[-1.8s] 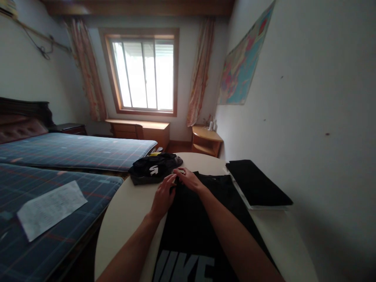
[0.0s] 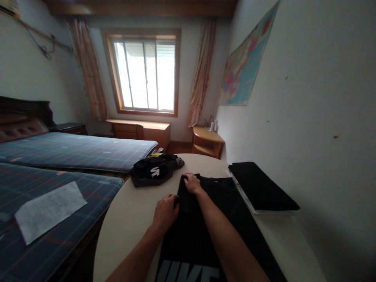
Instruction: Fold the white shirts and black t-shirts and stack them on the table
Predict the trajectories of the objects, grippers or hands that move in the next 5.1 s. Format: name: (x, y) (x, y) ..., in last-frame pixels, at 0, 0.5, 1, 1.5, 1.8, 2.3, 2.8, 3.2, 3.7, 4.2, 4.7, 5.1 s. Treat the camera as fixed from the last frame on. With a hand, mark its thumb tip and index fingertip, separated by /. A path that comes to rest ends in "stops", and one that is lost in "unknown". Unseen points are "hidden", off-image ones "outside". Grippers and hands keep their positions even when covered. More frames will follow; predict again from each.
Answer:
black Nike t-shirt: (199, 240) (201, 241) (199, 240) (199, 238) (195, 238) (217, 244) (225, 252) (224, 246) (218, 240) (215, 244) (205, 230) (205, 234)
left hand: (177, 204)/(179, 198) (176, 204)/(172, 204) (173, 200)/(171, 200) (177, 200)/(176, 197) (179, 201)/(178, 199) (200, 207)/(202, 202) (215, 232)/(214, 215) (215, 244)/(216, 222) (209, 242)/(212, 220) (201, 228)/(203, 210) (191, 211)/(189, 202) (186, 210)/(185, 201)
right hand: (185, 177)/(183, 174) (181, 189)/(180, 182) (189, 191)/(199, 183) (181, 182)/(185, 182) (179, 189)/(181, 182) (203, 183)/(200, 176) (211, 200)/(206, 191) (200, 189)/(197, 181) (195, 183)/(195, 177) (206, 203)/(204, 193) (204, 183)/(205, 178) (204, 205)/(208, 192)

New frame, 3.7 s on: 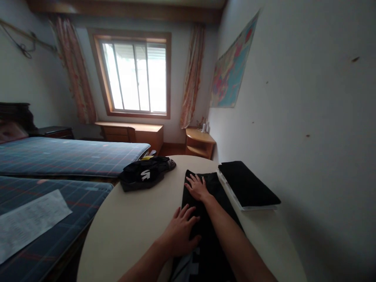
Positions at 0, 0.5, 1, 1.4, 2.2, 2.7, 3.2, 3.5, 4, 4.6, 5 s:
black Nike t-shirt: (208, 239) (204, 243) (195, 230) (194, 234) (206, 244) (209, 248) (209, 245) (209, 245) (206, 249) (203, 256) (200, 248)
left hand: (199, 241)/(201, 219) (191, 228)/(193, 211) (181, 212)/(180, 203) (176, 211)/(175, 203) (199, 243)/(201, 232) (200, 254)/(205, 241) (197, 249)/(207, 245) (203, 242)/(208, 247) (199, 240)/(205, 228) (189, 221)/(192, 207) (191, 222)/(187, 201)
right hand: (186, 184)/(187, 178) (196, 203)/(194, 193) (195, 184)/(195, 178) (194, 205)/(199, 192) (200, 217)/(199, 203) (203, 216)/(196, 209) (207, 212)/(201, 202) (207, 215)/(202, 205) (206, 220)/(202, 210) (204, 219)/(201, 215) (192, 185)/(196, 189)

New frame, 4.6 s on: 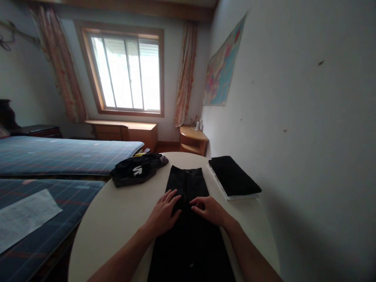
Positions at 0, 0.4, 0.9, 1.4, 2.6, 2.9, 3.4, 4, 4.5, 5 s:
black Nike t-shirt: (190, 239) (189, 234) (188, 231) (188, 228) (188, 224) (189, 229) stops
left hand: (179, 210)/(182, 198) (181, 211)/(177, 193) (180, 211)/(175, 191) (181, 214)/(179, 193) (182, 214)/(179, 194) (179, 214)/(181, 193) (177, 220)/(192, 202) (176, 222)/(194, 203) (178, 221)/(191, 205) (181, 220)/(191, 205)
right hand: (192, 207)/(190, 204) (183, 178)/(187, 182) (181, 176)/(182, 173) (179, 173)/(177, 167) (171, 172)/(171, 169) (188, 175)/(191, 173) (193, 173)/(194, 170) (193, 172)/(192, 170) (190, 175)/(187, 170) (186, 179)/(185, 174)

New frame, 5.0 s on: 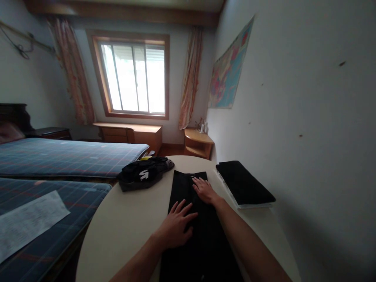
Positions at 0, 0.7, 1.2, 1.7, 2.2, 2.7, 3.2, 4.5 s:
black Nike t-shirt: (200, 239) (199, 239) (197, 232) (197, 224) (195, 214) (193, 212) (193, 210) (196, 212)
left hand: (189, 231)/(199, 214) (190, 224)/(199, 211) (189, 224)/(193, 212) (189, 222)/(191, 209) (186, 222)/(189, 207) (186, 229)/(190, 214) (186, 226)/(191, 216) (190, 272)/(196, 263)
right hand: (193, 185)/(192, 179) (209, 190)/(207, 185) (194, 200)/(201, 190) (195, 198)/(202, 191) (197, 202)/(201, 200) (197, 219)/(198, 221) (195, 239)/(193, 215) outside/(201, 269)

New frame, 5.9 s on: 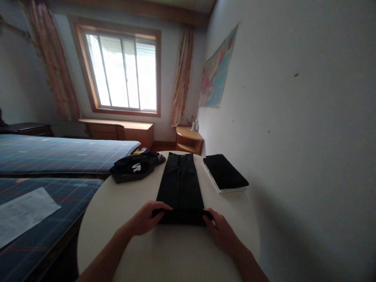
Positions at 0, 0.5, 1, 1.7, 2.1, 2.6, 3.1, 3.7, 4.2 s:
black Nike t-shirt: (181, 190) (181, 188) (182, 188) (186, 205) (183, 195) (183, 198) (185, 221) stops
left hand: (162, 213)/(171, 210) (172, 175)/(175, 171) (173, 181)/(175, 178) (176, 191)/(179, 187) (176, 168)/(176, 166) (173, 199)/(176, 185) (174, 204)/(175, 193) (174, 204)/(178, 195) (173, 207)/(179, 200)
right hand: (203, 216)/(200, 215) (198, 177)/(196, 178) (194, 186)/(194, 177) (201, 198)/(196, 192) (197, 174)/(195, 167) (190, 199)/(190, 188) (189, 203)/(190, 196) (189, 204)/(184, 193) (190, 205)/(182, 199)

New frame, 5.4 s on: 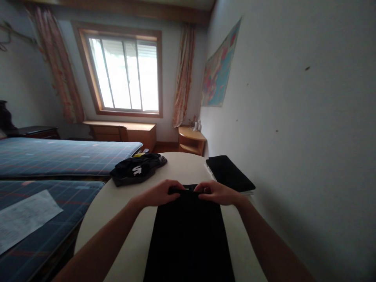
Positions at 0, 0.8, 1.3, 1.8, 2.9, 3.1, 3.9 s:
black Nike t-shirt: (188, 233) (186, 225) (186, 227) (184, 231) (184, 201) (183, 192) (185, 213)
left hand: (178, 196)/(185, 191) (173, 183)/(174, 178) (175, 191)/(175, 185) (170, 192)/(171, 187) (172, 194)/(174, 189) (171, 189)/(173, 186) (177, 198)/(181, 193)
right hand: (199, 197)/(195, 194) (193, 185)/(189, 181) (190, 189)/(190, 184) (200, 192)/(199, 189) (184, 218)/(181, 206) (184, 209)/(181, 197) (192, 201)/(189, 199)

